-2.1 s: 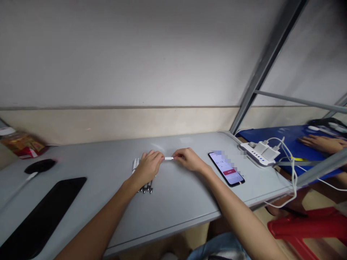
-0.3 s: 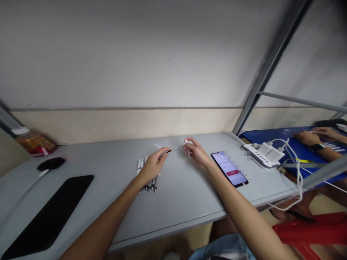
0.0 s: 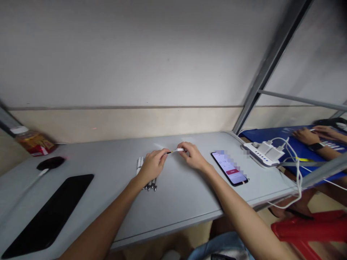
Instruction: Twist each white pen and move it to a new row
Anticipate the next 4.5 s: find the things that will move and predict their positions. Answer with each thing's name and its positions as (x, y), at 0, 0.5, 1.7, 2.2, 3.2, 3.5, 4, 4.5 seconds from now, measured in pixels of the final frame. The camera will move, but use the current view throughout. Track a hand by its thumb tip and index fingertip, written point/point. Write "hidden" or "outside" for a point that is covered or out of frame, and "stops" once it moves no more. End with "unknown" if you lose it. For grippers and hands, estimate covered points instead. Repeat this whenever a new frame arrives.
white pen with gray grip: (173, 151) (169, 155) (170, 155) (170, 157) (191, 152) (194, 154) stops
white pen with gray grip: (156, 181) (156, 181) (156, 181) (156, 181) (156, 181) (156, 181) (163, 172) (166, 171)
left hand: (167, 155)/(171, 153) (168, 157)/(168, 162) (166, 154)/(167, 159) (167, 158)/(167, 160) (168, 159)/(169, 158) (160, 163)/(163, 161) (163, 164)/(166, 161) (167, 165)/(166, 162)
right hand: (181, 152)/(178, 152) (174, 157)/(171, 156) (175, 156)/(173, 156) (174, 158)/(171, 157) (192, 137)/(189, 138) (194, 137)/(194, 138) stops

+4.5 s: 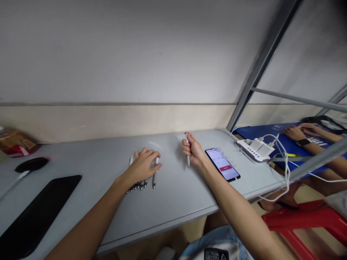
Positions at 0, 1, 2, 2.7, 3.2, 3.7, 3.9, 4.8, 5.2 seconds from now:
white pen with gray grip: (188, 152) (191, 166) (192, 169) stops
white pen with gray grip: (155, 171) (154, 171) (164, 152) (162, 152) (160, 153) (162, 153) (165, 152) (166, 150) (163, 151)
left hand: (160, 164)/(160, 161) (158, 165)/(160, 164) (158, 155)/(159, 157) (156, 154)/(156, 159) (157, 154)/(158, 156) (158, 156)/(160, 156) (157, 155)/(163, 152) (154, 154)/(159, 153) (156, 154)/(160, 153)
right hand: (186, 135)/(187, 137) (188, 154)/(186, 155) (174, 149)/(174, 160) (171, 153)/(172, 150) (174, 150)/(175, 154) (176, 153)/(173, 151) (181, 150)/(177, 150) (182, 148)/(179, 148) (179, 149)/(176, 149)

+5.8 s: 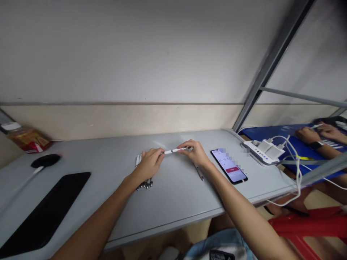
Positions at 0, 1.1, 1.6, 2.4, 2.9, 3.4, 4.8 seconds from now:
white pen with gray grip: (170, 152) (169, 150) (169, 151) (181, 146) (195, 148) (195, 148) (196, 166)
white pen with gray grip: (152, 180) (152, 180) (152, 180) (152, 180) (152, 180) (157, 167) (166, 169)
left hand: (164, 155)/(165, 156) (163, 153)/(164, 155) (163, 154)/(164, 157) (162, 152)/(165, 152) (154, 154)/(158, 151) (159, 158)/(160, 157) (168, 167)/(159, 169)
right hand: (178, 151)/(177, 149) (180, 149)/(180, 154) (179, 152)/(179, 155) (188, 137)/(184, 137) (195, 134)/(195, 131) (194, 134)/(194, 134) (187, 155)/(188, 151)

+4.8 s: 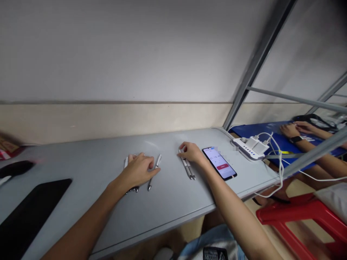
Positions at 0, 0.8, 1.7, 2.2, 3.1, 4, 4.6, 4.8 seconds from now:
white pen with gray grip: (155, 172) (161, 156) (157, 153) stops
left hand: (159, 168)/(150, 172) (160, 159)/(157, 162) (149, 155)/(150, 160) (151, 154)/(151, 159) (152, 155)/(153, 159) (153, 155)/(155, 156) stops
right hand: (179, 155)/(180, 151) (170, 155)/(168, 150) (169, 149)/(171, 157) (170, 150)/(169, 148) (172, 153)/(170, 151) (173, 151)/(169, 150) (169, 153)/(168, 151) (170, 149)/(170, 155)

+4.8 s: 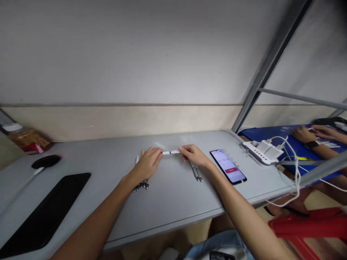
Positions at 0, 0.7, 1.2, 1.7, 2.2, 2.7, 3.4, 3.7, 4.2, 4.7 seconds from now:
white pen with gray grip: (168, 152) (167, 153) (168, 153) (167, 153) (167, 152) (194, 149) (196, 150) (197, 148) (199, 165) (200, 166)
white pen with gray grip: (147, 182) (147, 182) (147, 182) (147, 182) (147, 182) (147, 182) (152, 172) (156, 171) stops
left hand: (162, 155)/(164, 157) (163, 155)/(164, 158) (163, 155)/(165, 157) (162, 156)/(162, 158) (157, 154)/(160, 158) (148, 149)/(150, 148) (156, 159)/(156, 156) (159, 159)/(157, 157) (160, 162)/(159, 160) (161, 163)/(160, 160)
right hand: (179, 150)/(178, 155) (177, 154)/(177, 153) (179, 150)/(179, 154) (177, 153)/(177, 156) (177, 149)/(180, 160) (192, 135)/(191, 134) (194, 135)/(193, 134) (193, 135)/(190, 134) (194, 151)/(195, 153) (196, 154)/(194, 153)

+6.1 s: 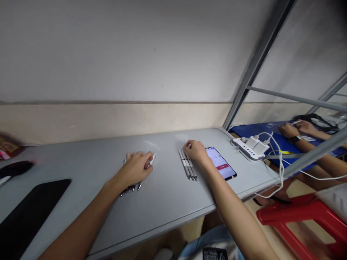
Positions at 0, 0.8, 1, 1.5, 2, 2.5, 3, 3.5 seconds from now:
white pen with gray grip: (192, 167) (194, 174) stops
white pen with gray grip: (147, 169) (161, 154) (162, 153) (157, 155) (156, 153) (159, 154) stops
left hand: (149, 166)/(151, 164) (157, 157)/(158, 156) (156, 156)/(158, 156) (148, 157)/(152, 161) (155, 157)/(154, 159) (155, 157)/(156, 158) (154, 155)/(153, 162) (155, 157)/(156, 160)
right hand: (186, 148)/(185, 149) (169, 153)/(171, 160) (169, 151)/(172, 162) (167, 152)/(167, 156) (169, 151)/(169, 151) (171, 155)/(170, 153) (171, 155)/(167, 153) (168, 156)/(165, 156)

